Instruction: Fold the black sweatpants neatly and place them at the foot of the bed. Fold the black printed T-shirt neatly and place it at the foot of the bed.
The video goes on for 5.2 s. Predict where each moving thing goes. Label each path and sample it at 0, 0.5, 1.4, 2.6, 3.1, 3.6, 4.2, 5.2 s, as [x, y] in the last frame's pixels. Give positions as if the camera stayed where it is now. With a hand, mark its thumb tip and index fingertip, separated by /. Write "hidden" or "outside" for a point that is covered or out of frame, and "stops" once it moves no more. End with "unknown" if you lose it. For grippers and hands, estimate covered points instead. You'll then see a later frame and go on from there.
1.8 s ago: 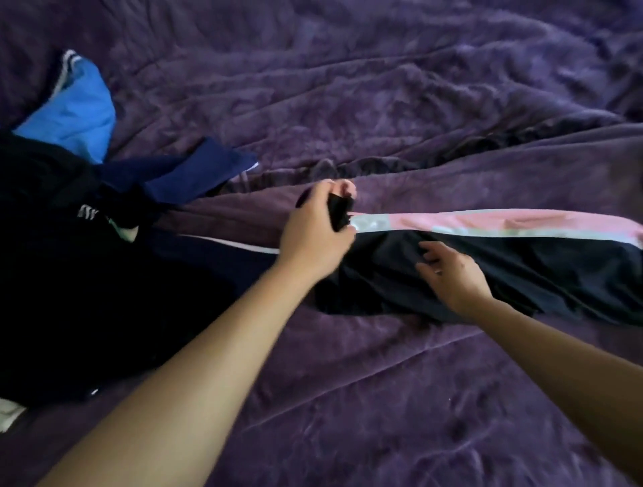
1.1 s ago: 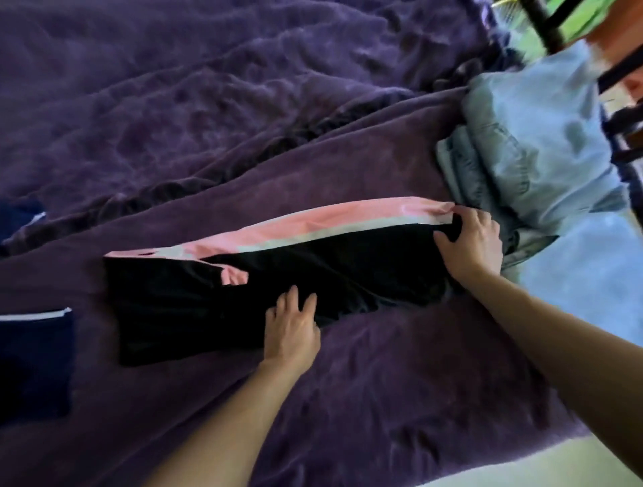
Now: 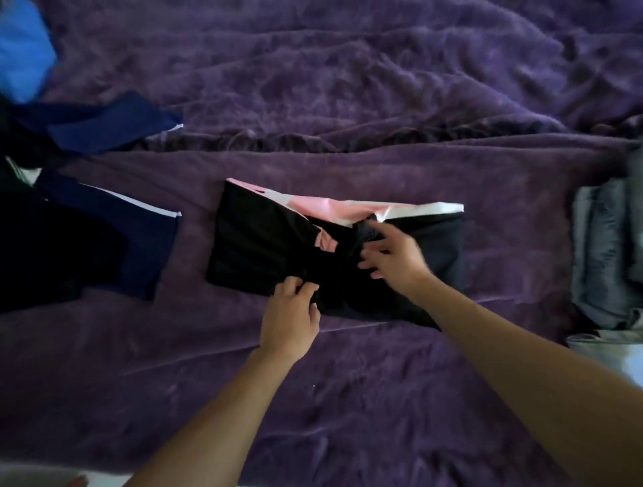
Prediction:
black sweatpants with pink and white stripe: [337, 256] [338, 255] [274, 248] [556, 455] outside outside outside hidden
left hand: [314, 299]/[316, 279] [334, 277]/[345, 260] [258, 221]/[252, 190] [522, 416]/[516, 402] outside outside outside outside
right hand: [366, 254]/[370, 225] [424, 252]/[430, 251] [291, 212]/[305, 180] [596, 454]/[621, 415] outside outside outside outside

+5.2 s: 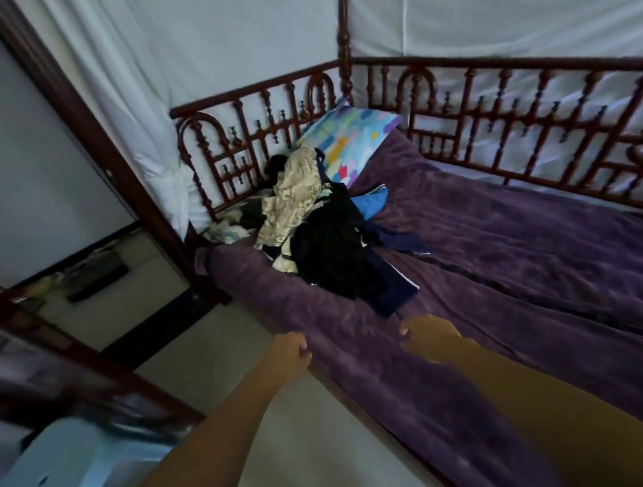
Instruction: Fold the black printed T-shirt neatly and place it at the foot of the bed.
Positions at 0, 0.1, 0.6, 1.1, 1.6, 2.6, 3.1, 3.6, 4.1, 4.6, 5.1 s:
black printed shirt: [330, 246] [330, 246] [330, 246] [329, 251] [340, 252] [350, 291] [335, 286] [353, 260] [343, 212] [344, 212] [328, 209]
left hand: [308, 354]/[305, 352] [283, 338]/[277, 336] [260, 276]/[259, 276] [267, 251]/[266, 252] [295, 225]/[296, 226] [334, 239]/[343, 240] [274, 227]/[276, 226] [331, 253]/[329, 252] [332, 172]/[332, 167] [331, 177]/[335, 175] [303, 98]/[306, 96]
right hand: [400, 341]/[399, 332] [372, 329]/[371, 321] [334, 273]/[336, 270] [317, 221]/[322, 209] [333, 261]/[338, 262] [329, 276]/[326, 271] [344, 248]/[346, 242] [360, 185]/[363, 187] [364, 130]/[360, 136] [346, 90]/[347, 101] [424, 78]/[430, 101]

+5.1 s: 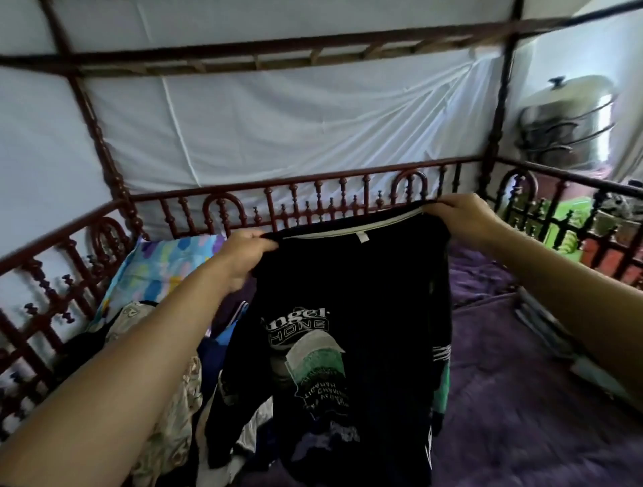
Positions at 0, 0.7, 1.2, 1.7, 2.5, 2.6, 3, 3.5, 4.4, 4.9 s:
black printed shirt: [347, 346] [403, 323] [427, 343] [496, 370] [469, 379] [467, 379] [463, 380] [467, 380] [486, 381] [477, 378]
left hand: [278, 249]/[286, 246] [286, 220]/[285, 219] [402, 243]/[409, 243] [488, 293]/[488, 293] [374, 354]/[355, 349] [375, 357]/[360, 351] [371, 344]/[362, 337] [404, 436]/[390, 432] outside/[463, 480] [449, 450]/[437, 420]
right hand: [422, 206]/[426, 220] [452, 239]/[468, 246] [527, 311]/[545, 327] [580, 365]/[584, 377] [466, 332]/[469, 328] [473, 324]/[477, 324] [478, 321]/[481, 317] [499, 410]/[486, 395] [580, 434]/[595, 446] [540, 433]/[525, 415]

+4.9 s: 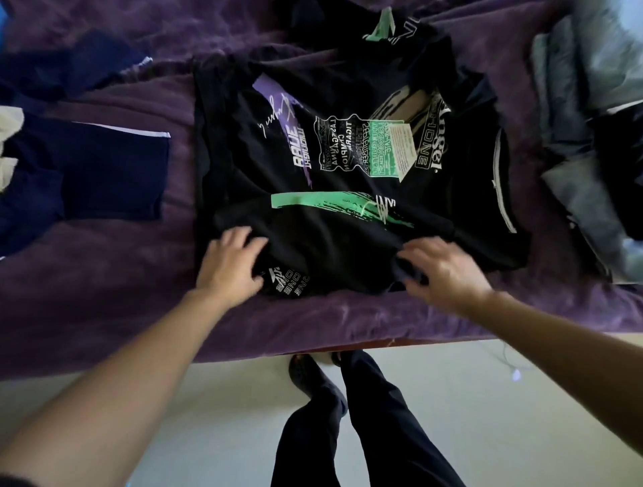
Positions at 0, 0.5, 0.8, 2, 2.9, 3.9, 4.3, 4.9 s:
black printed shirt: [357, 181] [352, 191] [349, 183] [357, 127] [356, 145] [311, 135] [303, 148] [300, 141]
left hand: [260, 278]/[262, 235] [234, 277]/[248, 272] [212, 255]/[221, 250] [245, 54]/[253, 80] [233, 159]/[191, 133] [254, 118]/[266, 115] [340, 183]/[337, 147] [308, 159]/[304, 134]
right hand: [407, 278]/[403, 249] [450, 290]/[428, 264] [454, 253]/[444, 244] [380, 138]/[356, 137] [434, 134]/[449, 113] [325, 139]/[336, 129] [362, 136]/[360, 109] [364, 118]/[372, 125]

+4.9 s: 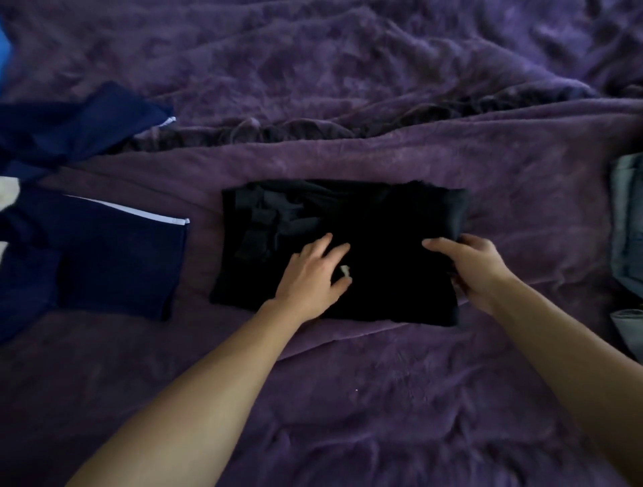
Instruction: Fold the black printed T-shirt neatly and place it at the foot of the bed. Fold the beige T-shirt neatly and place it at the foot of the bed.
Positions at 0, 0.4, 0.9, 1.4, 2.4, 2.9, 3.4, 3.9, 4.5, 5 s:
black printed shirt: [342, 251] [283, 242] [284, 249] [291, 250] [298, 329] outside outside outside outside outside
left hand: [350, 276]/[347, 240] [163, 288]/[169, 276] [272, 230]/[271, 195] [261, 281]/[251, 243] [281, 332]/[283, 284] [623, 460]/outside outside outside outside outside
right hand: [423, 242]/[429, 245] [228, 241]/[256, 226] [296, 206]/[296, 177] [292, 273]/[299, 234] [339, 341]/[349, 309] outside outside outside outside outside

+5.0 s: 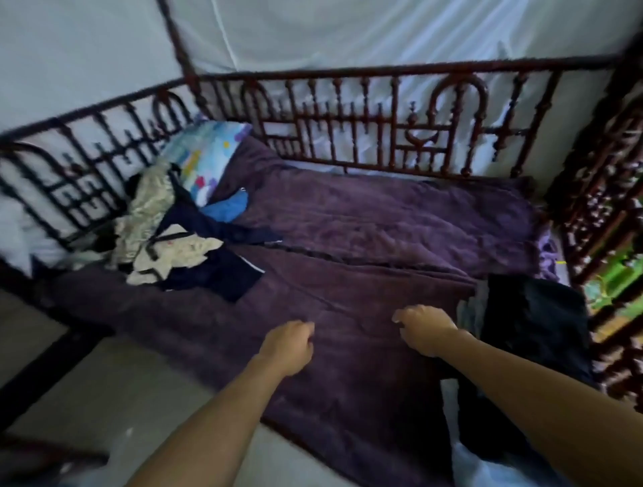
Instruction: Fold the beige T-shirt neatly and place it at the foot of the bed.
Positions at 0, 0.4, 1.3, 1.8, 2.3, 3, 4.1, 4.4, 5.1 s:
beige T-shirt with dark trim: [173, 253] [173, 253] [173, 253] [171, 252] [144, 240] [32, 187] [93, 221] [121, 230] [68, 208]
left hand: [311, 337]/[310, 334] [141, 355]/[143, 352] [90, 281]/[93, 281] [156, 258]/[153, 247] [108, 238]/[116, 237] outside [97, 251]/[122, 240] [91, 196]/[85, 189] [46, 148]/[37, 142]
right hand: [402, 326]/[393, 320] [233, 316]/[230, 312] [170, 255]/[173, 254] [176, 242]/[180, 236] [171, 223]/[170, 223] [53, 142]/[59, 142] [59, 139]/[44, 142] [162, 169]/[155, 171] [119, 197]/[115, 204]

